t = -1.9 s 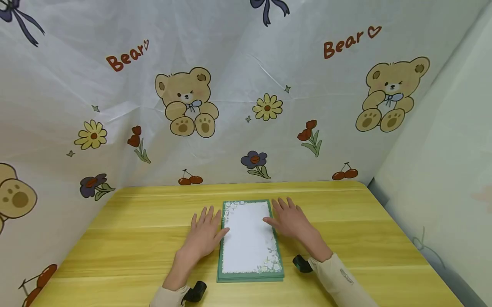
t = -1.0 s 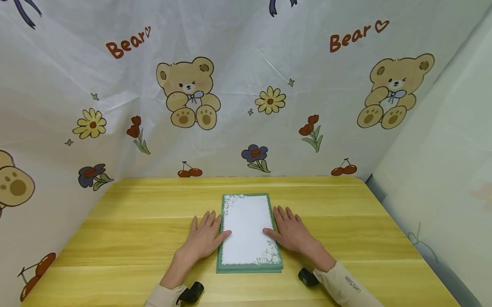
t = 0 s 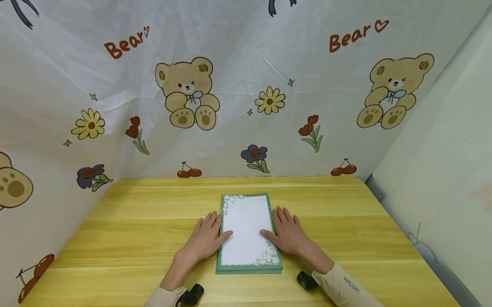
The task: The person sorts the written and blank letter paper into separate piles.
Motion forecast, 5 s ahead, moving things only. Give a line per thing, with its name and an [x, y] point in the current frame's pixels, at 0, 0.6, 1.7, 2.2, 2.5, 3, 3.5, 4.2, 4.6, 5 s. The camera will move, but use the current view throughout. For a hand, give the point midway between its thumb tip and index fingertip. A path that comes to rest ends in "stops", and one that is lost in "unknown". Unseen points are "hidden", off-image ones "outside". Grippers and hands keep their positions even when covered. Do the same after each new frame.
blank green-bordered letter paper: [248, 229] [247, 230] [248, 215] [246, 215] [240, 216] [213, 222] [189, 230] [179, 238] stops
right hand: [271, 222] [270, 217] [279, 204] [277, 205] [271, 207] [245, 210] [222, 217] [209, 225] [207, 227] [205, 228]

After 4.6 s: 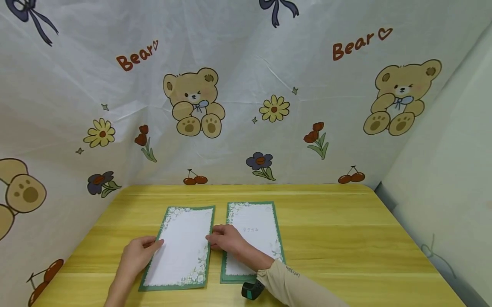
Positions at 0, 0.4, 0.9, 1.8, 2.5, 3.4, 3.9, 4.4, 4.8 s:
left hand: [161, 241] [160, 245] [162, 238] [223, 237] [227, 242] [231, 242] [231, 236] [228, 232] [227, 230]
right hand: [212, 234] [210, 235] [216, 232] [271, 229] [282, 231] [274, 232] [274, 227] [276, 224] [277, 222]

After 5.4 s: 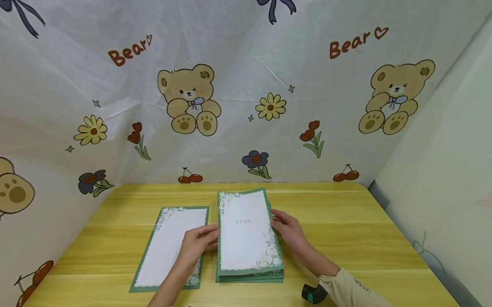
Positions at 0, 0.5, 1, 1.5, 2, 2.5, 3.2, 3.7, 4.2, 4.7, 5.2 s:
written green-bordered letter paper: [246, 230] [247, 229] [256, 228] [284, 229] [310, 232] [317, 239] stops
left hand: [221, 230] [220, 231] [229, 229] [260, 228] [291, 231] [299, 239] [299, 243] [279, 233] [237, 231] [229, 241] [229, 241]
right hand: [275, 217] [277, 217] [285, 216] [314, 219] [341, 223] [346, 229] [349, 230] [320, 222] [281, 227] [275, 238] [273, 238]

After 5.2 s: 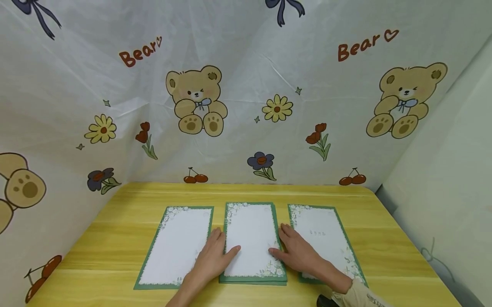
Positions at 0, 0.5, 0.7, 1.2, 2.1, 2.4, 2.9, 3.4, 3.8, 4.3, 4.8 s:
blank green-bordered letter paper: [251, 240] [253, 240] [253, 240] [252, 239] [254, 229] [253, 227] [237, 231] [213, 233] [195, 239] [185, 244] [183, 244]
left hand: [233, 242] [234, 236] [234, 233] [232, 235] [228, 229] [227, 227] [212, 230] [184, 235] [168, 238] [159, 242] [156, 244]
right hand: [278, 241] [278, 239] [278, 238] [279, 233] [286, 223] [285, 222] [270, 225] [244, 226] [228, 230] [217, 238] [214, 239]

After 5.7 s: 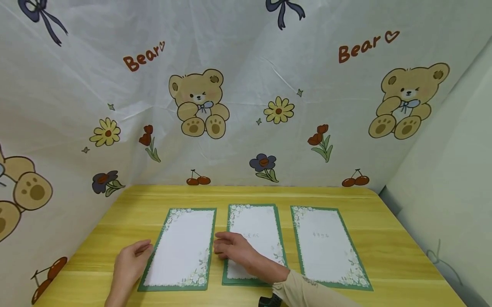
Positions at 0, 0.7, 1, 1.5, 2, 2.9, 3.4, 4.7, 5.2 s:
written green-bordered letter paper: [254, 242] [254, 242] [254, 242] [254, 242] [254, 242] [254, 242] [254, 242] [257, 230] [261, 230]
left hand: [152, 245] [187, 234] [214, 233] [230, 239] [232, 241] [235, 244] [234, 240] [230, 233] [235, 233]
right hand: [217, 242] [254, 231] [276, 232] [284, 239] [282, 239] [280, 241] [280, 236] [290, 225] [294, 226]

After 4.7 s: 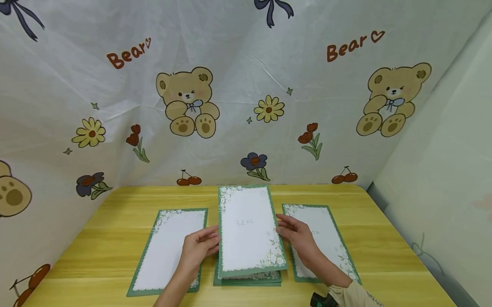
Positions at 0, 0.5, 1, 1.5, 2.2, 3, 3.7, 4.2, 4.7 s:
written green-bordered letter paper: [248, 229] [253, 230] [268, 228] [290, 231] [314, 240] stops
left hand: [222, 234] [226, 233] [242, 233] [266, 235] [292, 242] [294, 254] [290, 251] [249, 239] [225, 243]
right hand: [281, 223] [285, 224] [299, 224] [323, 228] [348, 236] [346, 242] [346, 238] [301, 231] [278, 238]

